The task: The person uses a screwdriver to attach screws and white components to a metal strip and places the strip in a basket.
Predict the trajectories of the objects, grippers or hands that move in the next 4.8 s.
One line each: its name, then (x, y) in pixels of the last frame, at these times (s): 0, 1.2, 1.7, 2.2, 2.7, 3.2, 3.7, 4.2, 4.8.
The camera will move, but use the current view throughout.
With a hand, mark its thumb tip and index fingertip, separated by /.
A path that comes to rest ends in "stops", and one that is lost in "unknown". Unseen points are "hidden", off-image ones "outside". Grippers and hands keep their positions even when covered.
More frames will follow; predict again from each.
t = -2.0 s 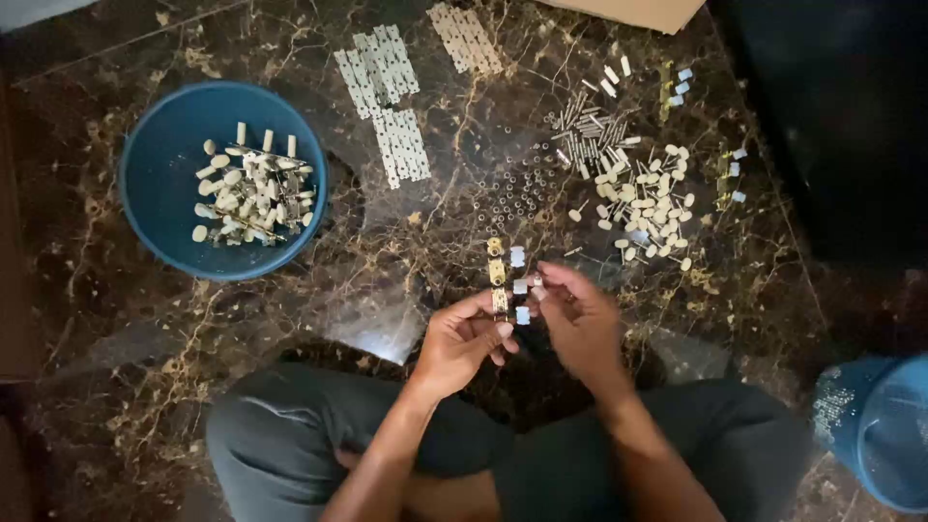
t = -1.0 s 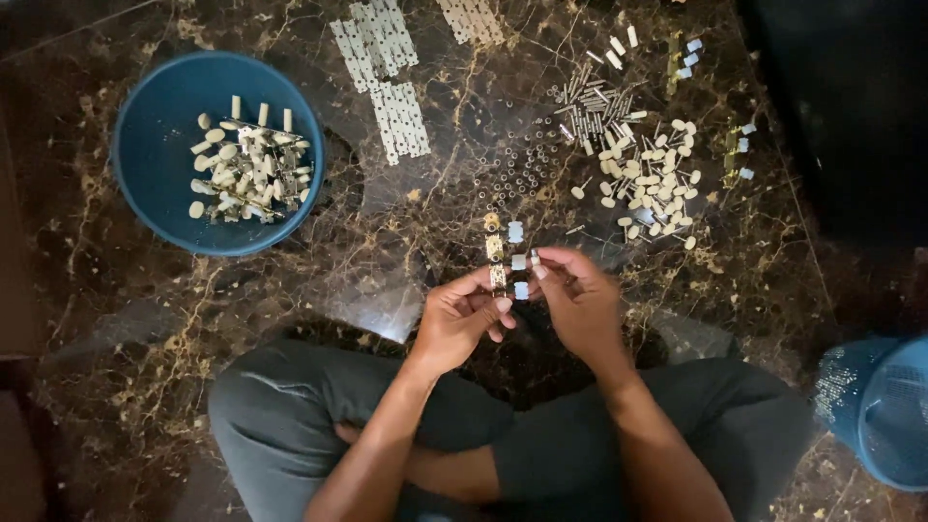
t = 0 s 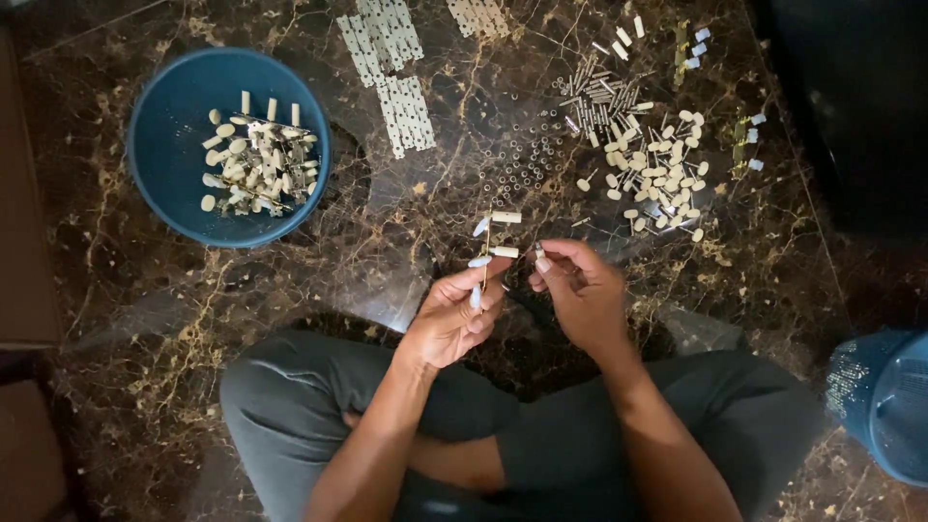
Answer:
brass tuner strip with white knobs: (484, 260) (490, 244) (486, 242) (492, 243) stops
white cylindrical peg: (539, 252) (599, 229) stops
white cylindrical peg: (638, 26) (638, 26) (638, 26) (638, 26) (638, 26) (631, 16) (683, 24) (732, 253) hidden
left hand: (483, 299)/(504, 261) (492, 281)/(497, 253) (490, 280)/(492, 248) (496, 283)/(503, 252) (494, 282)/(500, 255) (494, 282)/(498, 254) (496, 283)/(500, 248) (498, 287)/(501, 257) (500, 291)/(502, 260)
right hand: (543, 262)/(544, 247) (603, 231)/(603, 221) (629, 205)/(621, 213) (678, 38)/(665, 36) (656, 19)/(650, 19) (634, 21)/(635, 31) (680, 29)/(664, 39) (762, 212)/(761, 196) (537, 243)/(529, 252)

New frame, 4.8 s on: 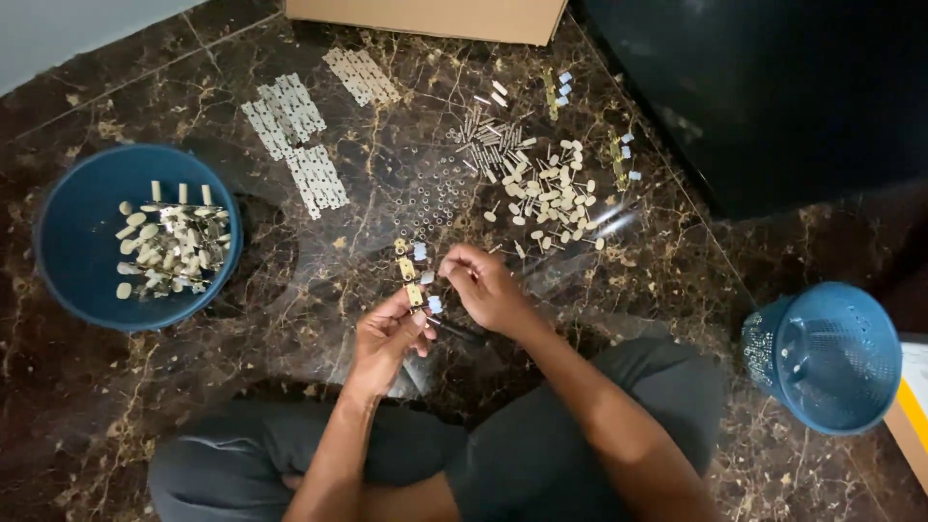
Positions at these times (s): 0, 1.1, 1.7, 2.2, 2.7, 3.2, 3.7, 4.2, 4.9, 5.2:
brass tuner strip with white knobs: (412, 280) (401, 277) (407, 277) (402, 280) (405, 280) (399, 281) (394, 288) (390, 288) (364, 281) (366, 277)
left hand: (423, 317)/(421, 288) (419, 317)/(412, 281) (421, 318)/(414, 284) (425, 313)/(419, 285) (422, 312)/(407, 286) (420, 308)/(413, 290) (426, 312)/(408, 295) (424, 314)/(413, 301) (400, 307)/(380, 289) (397, 310)/(374, 284)
right hand: (443, 266)/(437, 275) (434, 274)/(430, 269) (423, 291)/(419, 284) (427, 292)/(423, 275) (434, 283)/(419, 271) (432, 310)/(420, 281) (419, 298)/(409, 291) (418, 304)/(407, 299) (505, 234)/(496, 217) (564, 210)/(557, 201)

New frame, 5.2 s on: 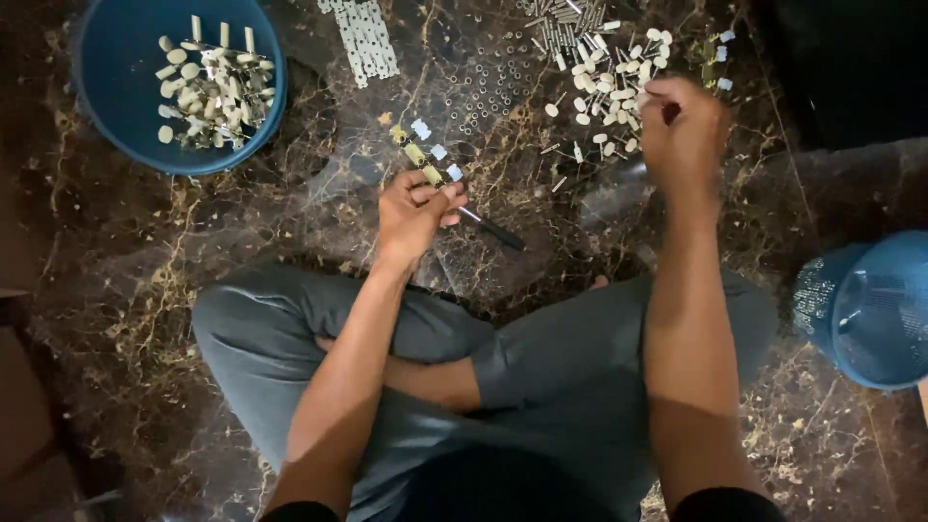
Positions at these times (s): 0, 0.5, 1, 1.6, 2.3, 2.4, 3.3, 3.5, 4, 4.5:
brass tuner strip with white knobs: (416, 155) (419, 153) (429, 158) (435, 162) (453, 166) (450, 166) stops
left hand: (446, 194)/(422, 166) (449, 194)/(437, 174) (464, 190)/(440, 181) (470, 199)/(450, 193) (484, 201)/(466, 190) (480, 201)/(465, 191) (466, 195)/(453, 186) stops
right hand: (650, 103)/(643, 91) (582, 122)/(581, 130) (851, 57)/(835, 52) (684, 135)/(674, 131) (584, 142)/(570, 138) (504, 167)/(495, 161) (466, 186)/(459, 187) (459, 187)/(454, 186) (469, 196)/(451, 184) (462, 193)/(450, 186)

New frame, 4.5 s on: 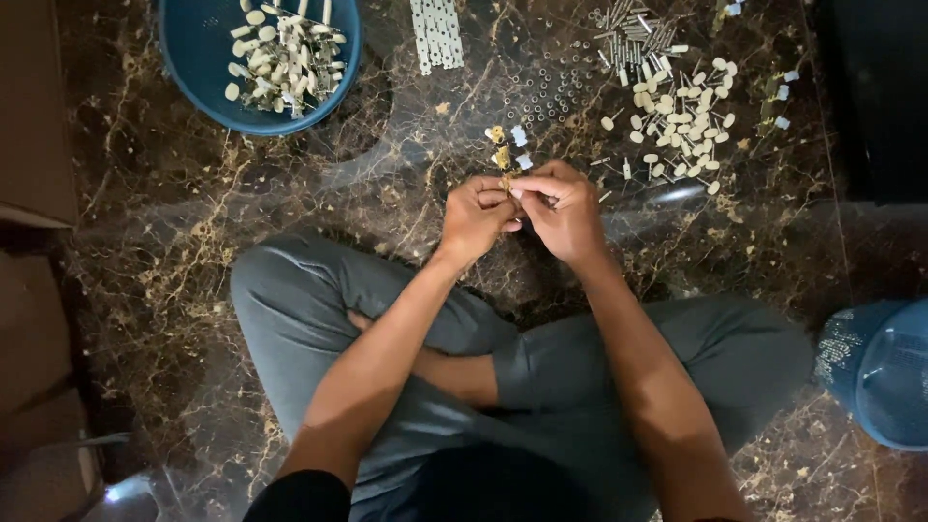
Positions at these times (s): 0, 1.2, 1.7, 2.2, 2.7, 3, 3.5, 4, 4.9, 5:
brass tuner strip with white knobs: (503, 161) (502, 161) (501, 160) (502, 162) (501, 162) (501, 161) (499, 160) (486, 151) stops
black-handled screwdriver: hidden hidden hidden hidden hidden hidden hidden (526, 225) (528, 194) (527, 195)
left hand: (518, 200)/(508, 187) (521, 199)/(510, 186) (521, 203)/(512, 188) (524, 199)/(509, 193) (522, 201)/(509, 193) (517, 201)/(508, 192) (524, 198)/(509, 190) (508, 188)/(496, 181) (497, 181)/(482, 175) (497, 182)/(480, 176)
right hand: (520, 191)/(510, 182) (522, 190)/(515, 185) (519, 189)/(515, 185) (518, 189)/(517, 189) (514, 190)/(513, 190) (515, 189)/(512, 188) (518, 185)/(512, 184) (518, 229)/(526, 215) (526, 204)/(525, 191) (525, 205)/(525, 192)

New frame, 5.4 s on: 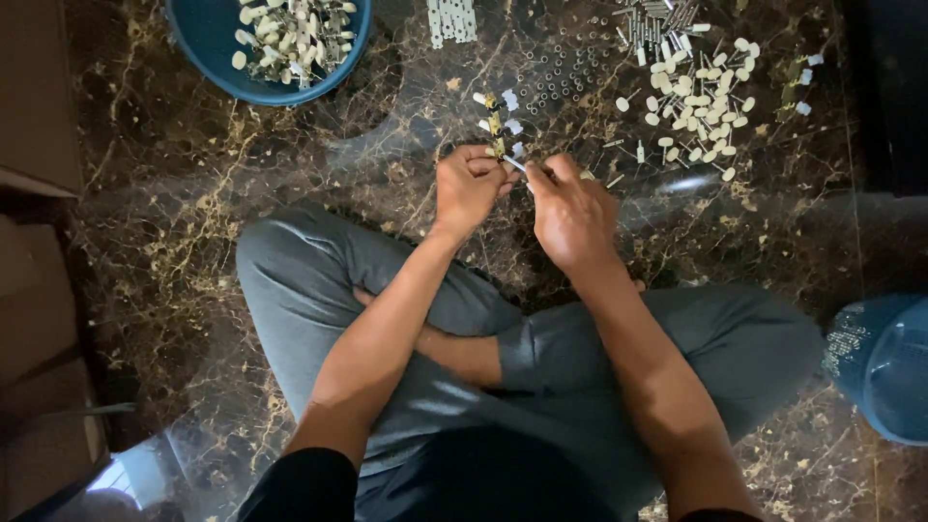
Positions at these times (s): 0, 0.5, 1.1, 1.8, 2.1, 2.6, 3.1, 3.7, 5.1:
brass tuner strip with white knobs: (496, 128) (510, 134) (514, 135) (510, 137) (513, 138) (510, 133) (506, 132) stops
left hand: (508, 162)/(492, 152) (495, 165)/(484, 143) (492, 165)/(481, 132) (487, 168)/(480, 131) (488, 161)/(479, 126) (487, 161)/(481, 126) (488, 162)/(479, 130) stops
right hand: (532, 182)/(533, 165) (535, 190)/(532, 171) (535, 185)/(527, 166) (534, 193)/(521, 170) (524, 206)/(526, 175) (528, 198)/(537, 178) (535, 186)/(529, 177) (520, 202)/(537, 175) (535, 183)/(540, 183)

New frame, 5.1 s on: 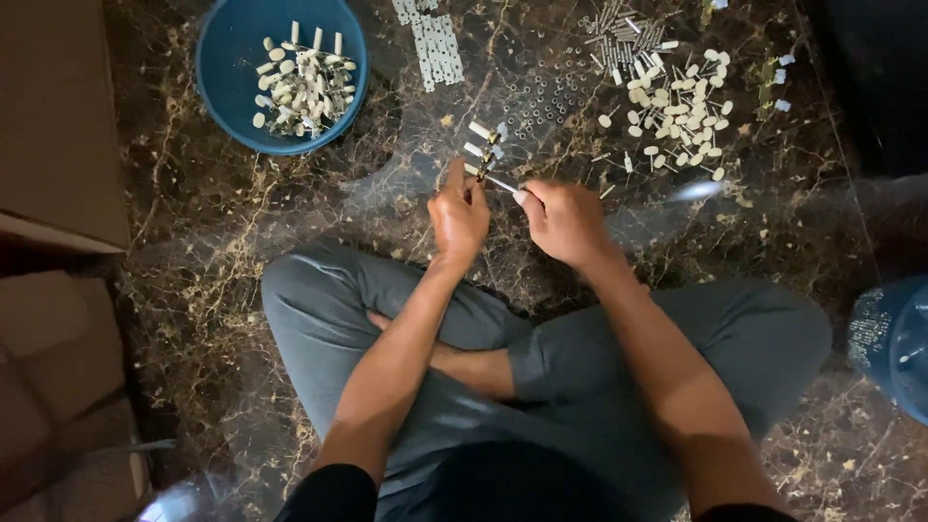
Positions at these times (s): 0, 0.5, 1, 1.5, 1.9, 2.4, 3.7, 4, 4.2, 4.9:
brass tuner strip with white knobs: (487, 160) (492, 161) (486, 157) (495, 163) (508, 155) (494, 160) (483, 158) stops
left hand: (475, 184)/(461, 157) (475, 185)/(466, 157) (473, 186)/(459, 155) (475, 189)/(467, 161) (479, 188)/(478, 160) (475, 194)/(474, 172) (439, 156)/(466, 170) stops
right hand: (520, 198)/(526, 198) (517, 203)/(510, 202) (511, 200)/(510, 188) (523, 195)/(513, 208) (526, 190)/(513, 194) (520, 195)/(508, 201) (507, 208)/(507, 195) (519, 201)/(514, 186) (509, 207)/(512, 193) (505, 210)/(501, 194)

